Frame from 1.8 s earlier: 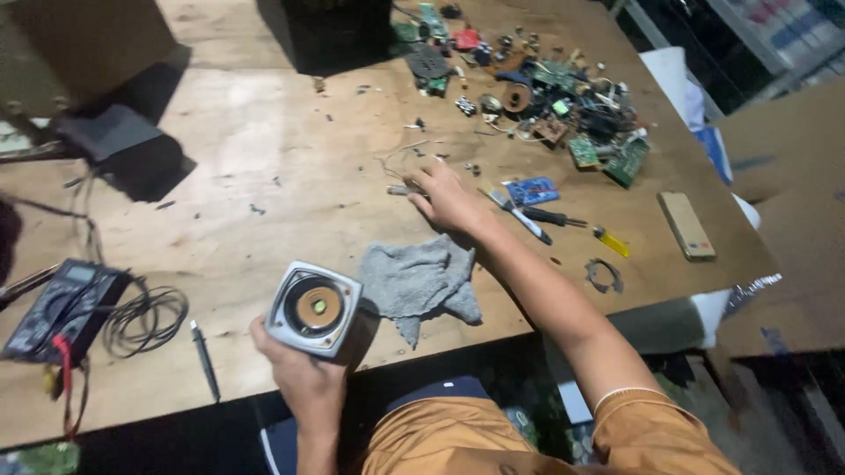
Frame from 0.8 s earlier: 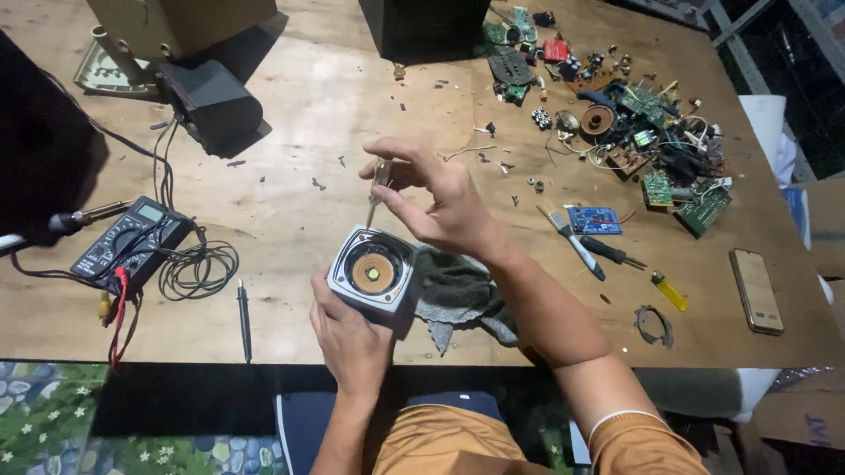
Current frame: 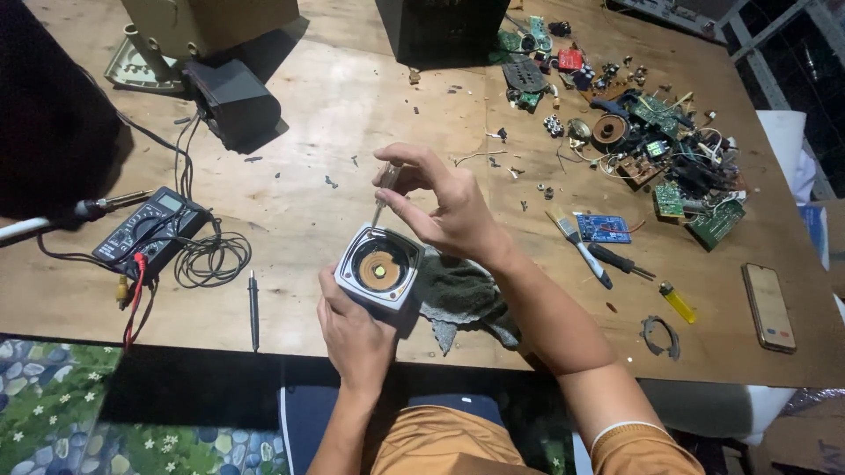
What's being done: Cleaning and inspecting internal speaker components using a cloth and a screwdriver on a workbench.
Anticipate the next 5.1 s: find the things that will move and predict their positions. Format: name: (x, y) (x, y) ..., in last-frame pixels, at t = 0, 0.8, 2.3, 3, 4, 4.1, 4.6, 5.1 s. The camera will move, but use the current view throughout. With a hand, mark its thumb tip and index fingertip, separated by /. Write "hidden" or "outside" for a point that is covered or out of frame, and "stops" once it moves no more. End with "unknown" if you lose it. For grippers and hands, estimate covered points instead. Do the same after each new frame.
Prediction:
left hand: (396, 298)/(328, 267) (391, 301)/(329, 265) (375, 313)/(330, 267) (380, 304)/(333, 267) (377, 306)/(332, 267) (375, 308)/(331, 266) (379, 304)/(332, 268) (377, 314)/(327, 267)
right hand: (378, 197)/(379, 154) (371, 196)/(370, 158) (377, 181)/(352, 150) (374, 208)/(367, 194) (376, 202)/(356, 183) (370, 213)/(357, 184) (375, 194)/(364, 175) (355, 202)/(366, 174)

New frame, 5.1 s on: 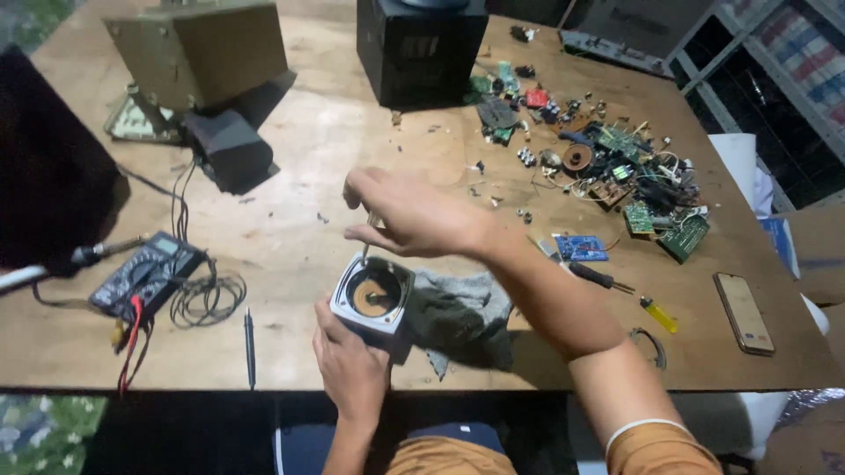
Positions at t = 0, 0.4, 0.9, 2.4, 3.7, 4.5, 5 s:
clear-handled screwdriver: (370, 234) (362, 231) (368, 214) (353, 255) (356, 248) (343, 256) (343, 253)
right hand: (345, 235)/(354, 209) (363, 236)/(334, 216) (350, 209)/(348, 155) (365, 264)/(372, 259) (365, 263)/(369, 257) (367, 273)/(365, 257) (366, 272)/(364, 256)

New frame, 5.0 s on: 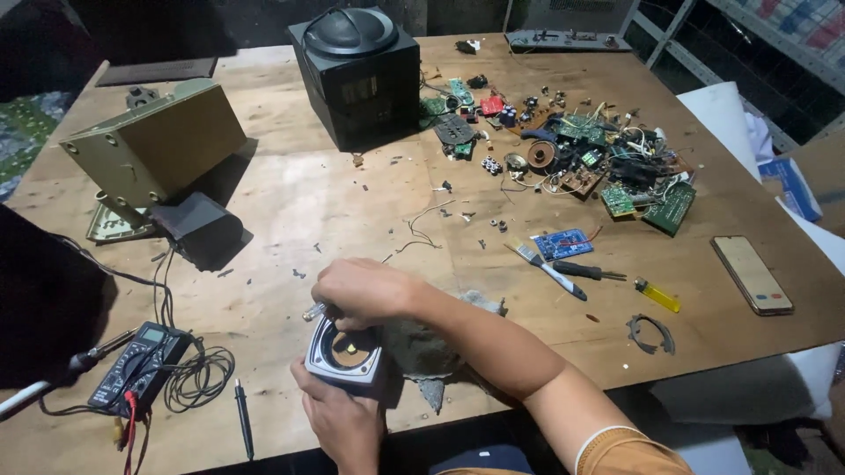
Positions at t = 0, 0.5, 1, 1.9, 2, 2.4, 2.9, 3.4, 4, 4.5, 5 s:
clear-handled screwdriver: (317, 310) (315, 310) (315, 309) (341, 234) (349, 228) (365, 228) (360, 218) (365, 267) (363, 289) (362, 290) (361, 300)
left hand: (362, 384)/(296, 360) (360, 381)/(295, 361) (361, 379)/(290, 364) (366, 352)/(290, 361) (368, 349)/(294, 359) (373, 343)/(293, 357) (363, 350)/(290, 359) (365, 369)/(296, 358) (372, 365)/(301, 357) (362, 374)/(300, 357) (361, 380)/(298, 357)
right hand: (344, 323)/(339, 308) (341, 323)/(339, 309) (336, 314)/(336, 304) (357, 242)/(356, 242) (368, 239)/(365, 237) (379, 237)/(381, 235) (367, 223)/(371, 230) (355, 264)/(339, 238) (354, 286)/(343, 270) (352, 286)/(345, 269) (342, 299)/(351, 290)

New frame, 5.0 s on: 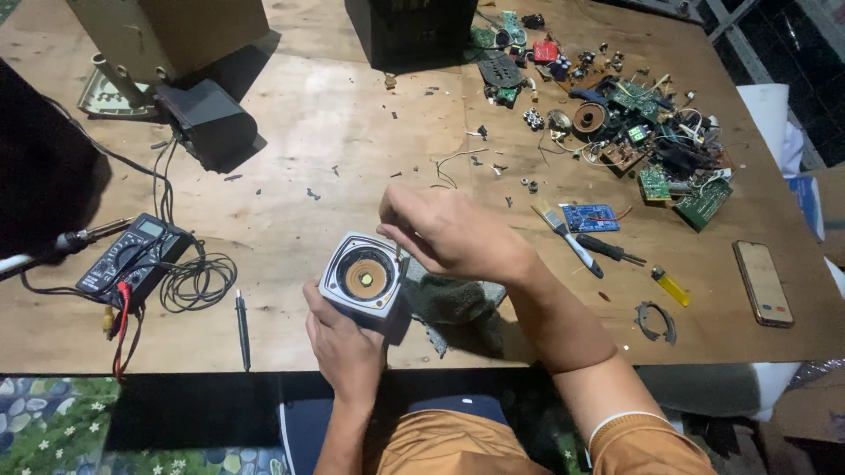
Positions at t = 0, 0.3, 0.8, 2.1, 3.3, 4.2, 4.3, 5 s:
clear-handled screwdriver: (400, 237) (399, 233) (394, 237) (402, 224) (403, 230) (407, 224) stops
right hand: (381, 232)/(390, 224) (387, 203)/(377, 221) (370, 192)/(374, 223) (404, 242)/(391, 215) (416, 240)/(398, 229) (403, 247)/(398, 219) (400, 235)/(402, 212) (414, 234)/(402, 220)

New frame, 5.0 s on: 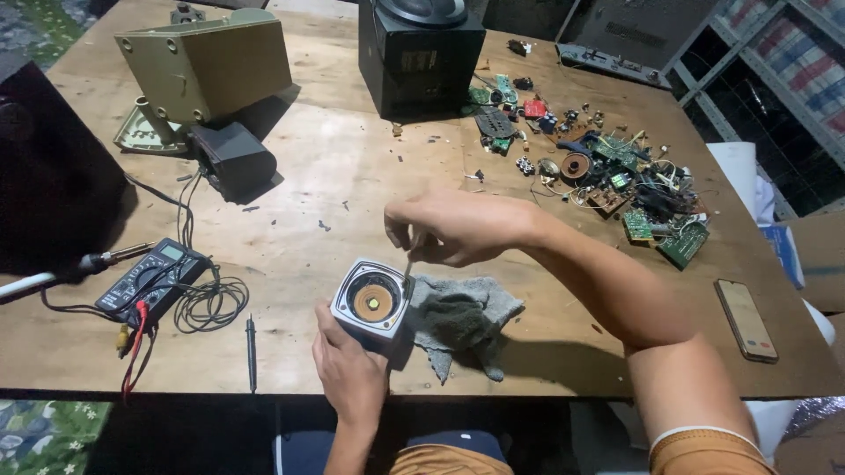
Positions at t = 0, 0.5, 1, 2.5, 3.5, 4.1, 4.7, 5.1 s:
clear-handled screwdriver: (413, 247) (412, 248) (411, 248) (414, 277) (442, 206) (441, 199) (414, 199) (425, 180)
small dark screw: hidden hidden hidden hidden (424, 224) (423, 221) (396, 215) (396, 213)
right hand: (417, 260)/(407, 246) (400, 255)/(413, 237) (405, 267)/(405, 243) (403, 288)/(403, 286) (430, 217)/(423, 214) (425, 209)/(422, 205) (400, 204)/(398, 205) (412, 183)/(405, 186)

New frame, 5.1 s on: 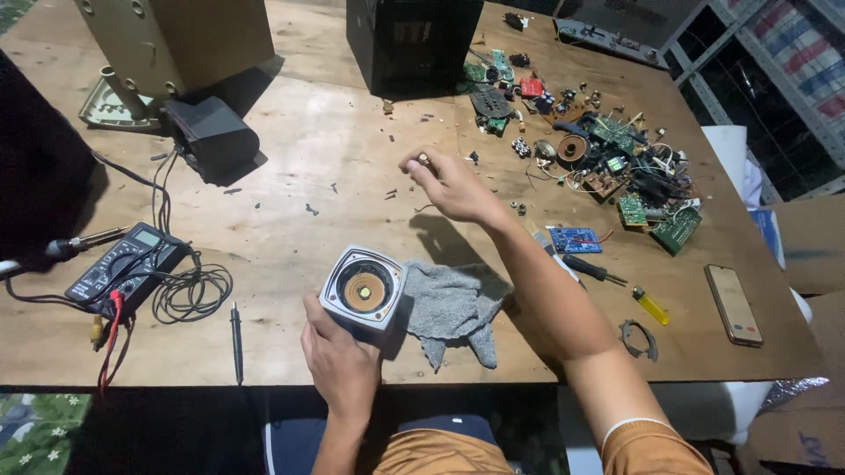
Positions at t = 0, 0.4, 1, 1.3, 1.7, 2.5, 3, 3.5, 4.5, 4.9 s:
clear-handled screwdriver: (424, 162) (381, 250) (351, 274) (357, 270) (361, 270) (361, 261) stops
left hand: (351, 340)/(309, 295) (372, 325)/(305, 293) (382, 316)/(310, 286) (383, 317)/(313, 288) (388, 314)/(310, 290) (384, 322)/(314, 292) (381, 320)/(314, 292) (384, 328)/(318, 298) (375, 339)/(319, 294) (377, 337)/(317, 295)
right hand: (409, 166)/(402, 169) (370, 254)/(361, 250) (339, 282)/(330, 279) (347, 283)/(335, 276) (351, 283)/(338, 277) (349, 274)/(338, 266) (348, 273)/(343, 263) (337, 274)/(328, 267) stops

